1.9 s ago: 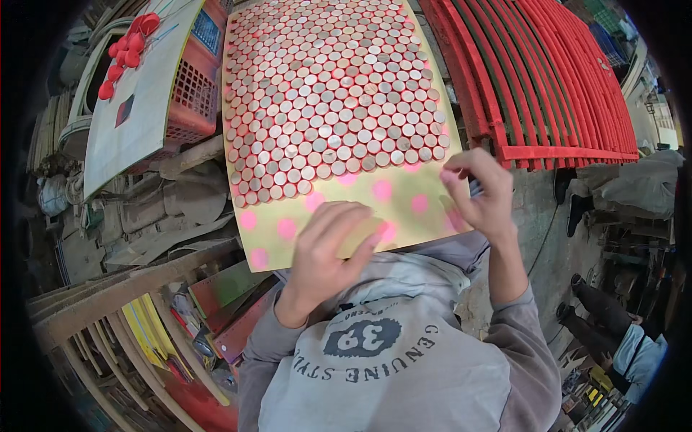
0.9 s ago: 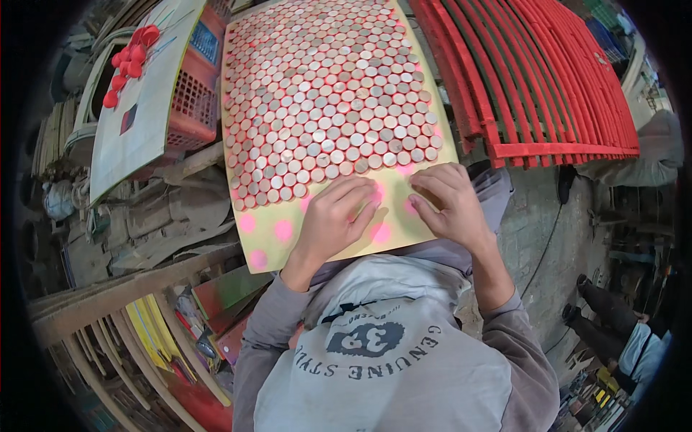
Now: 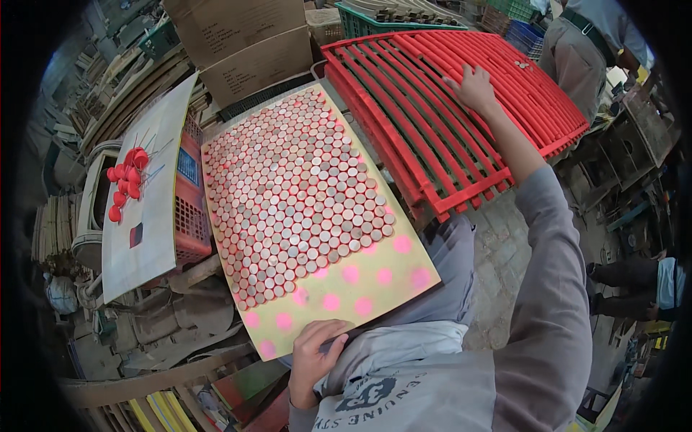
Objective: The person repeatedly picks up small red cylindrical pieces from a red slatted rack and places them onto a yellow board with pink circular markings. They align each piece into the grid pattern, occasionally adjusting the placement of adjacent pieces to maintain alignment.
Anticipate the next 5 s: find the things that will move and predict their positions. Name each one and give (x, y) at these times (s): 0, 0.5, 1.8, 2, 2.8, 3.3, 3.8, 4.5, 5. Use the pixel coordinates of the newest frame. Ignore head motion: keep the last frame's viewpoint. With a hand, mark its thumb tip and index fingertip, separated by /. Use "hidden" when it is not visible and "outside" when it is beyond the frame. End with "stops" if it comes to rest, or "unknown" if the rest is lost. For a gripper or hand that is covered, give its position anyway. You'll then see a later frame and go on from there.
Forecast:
stack of red cylindrical pieces: hidden (411, 51) (395, 50) (417, 215) (319, 315) (322, 338) (311, 339) (309, 333) (316, 337)
left hand: (346, 337)/(343, 325) (327, 335)/(327, 329) (325, 333)/(322, 324) (327, 315)/(375, 275) (321, 325)/(323, 297) (335, 339)/(333, 323) (317, 341)/(315, 329) (320, 333)/(311, 327) (322, 343)/(319, 335)
right hand: (444, 78)/(465, 66) (407, 50)/(421, 48) (395, 54)/(398, 52) (415, 229)/(393, 197) (324, 317)/(313, 306) (346, 335)/(323, 322) (330, 336)/(309, 323) (326, 332)/(308, 321) (335, 336)/(321, 323)

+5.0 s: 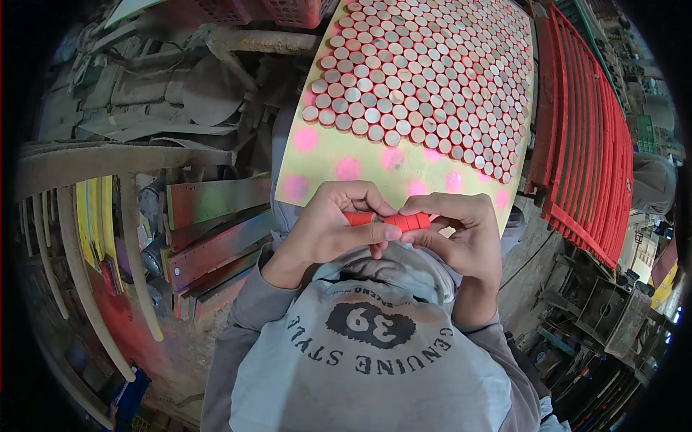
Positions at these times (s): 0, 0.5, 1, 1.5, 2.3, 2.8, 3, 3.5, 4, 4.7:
stack of red cylindrical pieces: (384, 220) (350, 204) (350, 205) (348, 209) (347, 207) (347, 206) (346, 205) (348, 207) (345, 207) (382, 206)
red-edged wooden disc: hidden (412, 164) (407, 161) (407, 161) (407, 154) (405, 147) stops
red-edged wooden disc: hidden (425, 168) (431, 176) (424, 183) (409, 184) (406, 184) (406, 184) (431, 176) (433, 170) (430, 169)
left hand: (392, 234)/(389, 220) (375, 207)/(370, 194) (372, 210)/(366, 197) (370, 214)/(365, 199) (369, 211)/(364, 198) (371, 210)/(364, 197) (369, 212)/(363, 196) (370, 211)/(365, 197) (368, 211)/(363, 196) (410, 210)/(394, 164)
right hand: (405, 234)/(405, 209) (412, 174)/(422, 153) (421, 184)/(431, 164) (410, 192)/(426, 172) (397, 196)/(412, 177) (394, 196)/(409, 179) (394, 196)/(409, 179) (414, 185)/(432, 174) (415, 172)/(433, 165) (416, 177)/(438, 161)

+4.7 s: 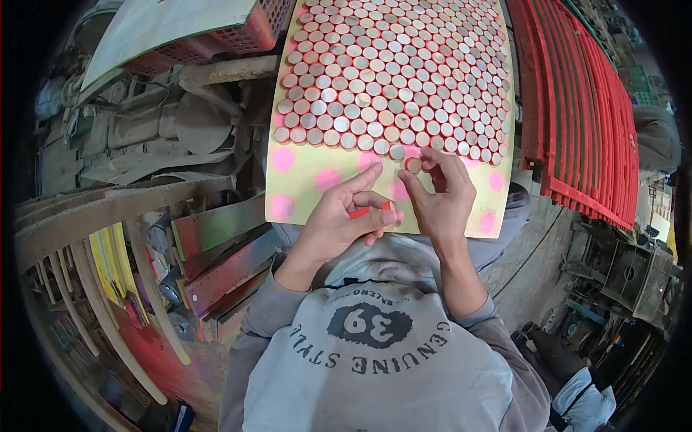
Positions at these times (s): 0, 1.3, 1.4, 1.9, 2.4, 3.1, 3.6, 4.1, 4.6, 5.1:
stack of red cylindrical pieces: (370, 211) (370, 198) (369, 198) (366, 197) (366, 196) (366, 207) (369, 213) (378, 205) (376, 205) (367, 211)
red-edged wooden disc: hidden hidden hidden hidden hidden hidden (421, 182) (433, 160) (426, 157) (425, 155)
left hand: (394, 212)/(378, 166) (393, 197)/(382, 161) (392, 199)/(382, 161) (389, 197)/(380, 161) (387, 196)/(380, 158) (392, 211)/(384, 168) (405, 212)/(401, 177) (411, 205)/(405, 172) (406, 203)/(402, 174) (397, 202)/(409, 194)
right hand: (403, 175)/(422, 155) (408, 165)/(426, 172) (407, 166)/(426, 174) (408, 166)/(427, 174) (398, 163)/(432, 177) (393, 195)/(418, 189) (417, 195)/(420, 174) (428, 171)/(442, 162) (428, 168)/(439, 165) (425, 167)/(435, 162)

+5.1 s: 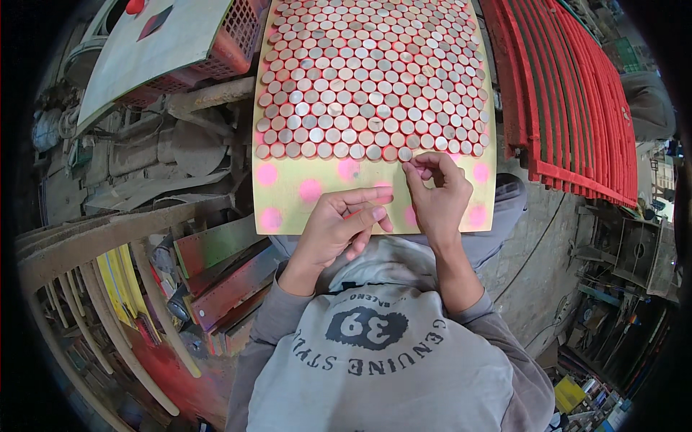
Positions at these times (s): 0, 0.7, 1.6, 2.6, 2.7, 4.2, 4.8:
stack of red cylindrical pieces: (351, 216) (370, 224) (392, 203) (391, 214) (392, 213) (381, 209) (379, 210)
red-edged wooden disc: (405, 154) (420, 155) stops
left hand: (378, 204)/(392, 196) (397, 217)/(401, 190) (390, 214)/(398, 191) (394, 218)/(393, 193) (394, 217)/(393, 190) (386, 214)/(392, 197) (382, 225)/(388, 198)
right hand: (408, 167)/(417, 161) (390, 245)/(388, 213) (402, 218)/(404, 193) (401, 227)/(402, 200) (402, 227)/(403, 200) (426, 173)/(442, 169) (424, 166)/(442, 169)

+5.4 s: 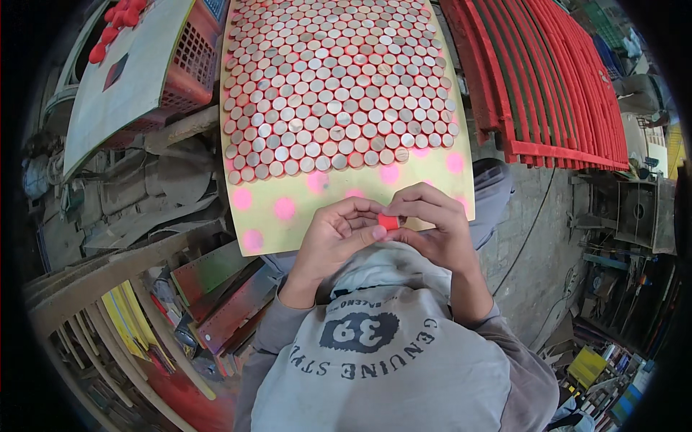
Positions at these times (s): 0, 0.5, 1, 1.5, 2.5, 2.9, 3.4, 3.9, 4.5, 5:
stack of red cylindrical pieces: (388, 221) (390, 225) (397, 182) (394, 184) (435, 167) (435, 156) stops
red-edged wooden disc: hidden (415, 193) (419, 168) (411, 155) (417, 154) stops
left hand: (382, 230)/(384, 209) (386, 235)/(388, 215) (392, 199)/(390, 165) (391, 197)/(376, 162) (405, 181)/(400, 143) (410, 163)/(385, 118) (410, 163)/(384, 117) (366, 177)/(316, 104) (348, 182)/(303, 101) (299, 185)/(244, 108)
right hand: (389, 238)/(386, 211) (405, 208)/(414, 186) (413, 178)/(432, 160) (413, 164)/(426, 156) (430, 176)/(438, 162) (425, 167)/(438, 153) (426, 163)/(439, 149) (447, 169)/(455, 161) (445, 168)/(449, 167) (439, 170)/(443, 167)

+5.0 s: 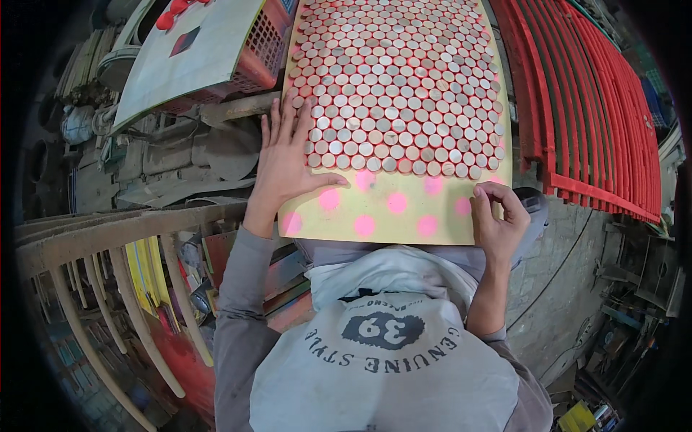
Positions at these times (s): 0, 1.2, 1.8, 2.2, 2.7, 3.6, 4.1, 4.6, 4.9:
short stack of red cylindrical pieces: hidden hidden hidden hidden hidden (569, 15) (599, 45) (407, 297) (381, 272)
left hand: (346, 181)/(306, 99) (343, 169)/(304, 93) (369, 141)/(358, 83) (366, 139)/(361, 84) (362, 141)/(354, 87) (374, 156)/(360, 104) (364, 143)/(376, 94) (408, 309)/(416, 285) (390, 292)/(391, 263)
right hand: (480, 191)/(484, 188) (487, 191)/(489, 189) (483, 208)/(484, 199) (598, 180)/(610, 169) (591, 96)/(613, 90) (568, 14)/(564, 9) (604, 57)/(599, 47) (415, 300)/(422, 280) (443, 253)/(453, 235)

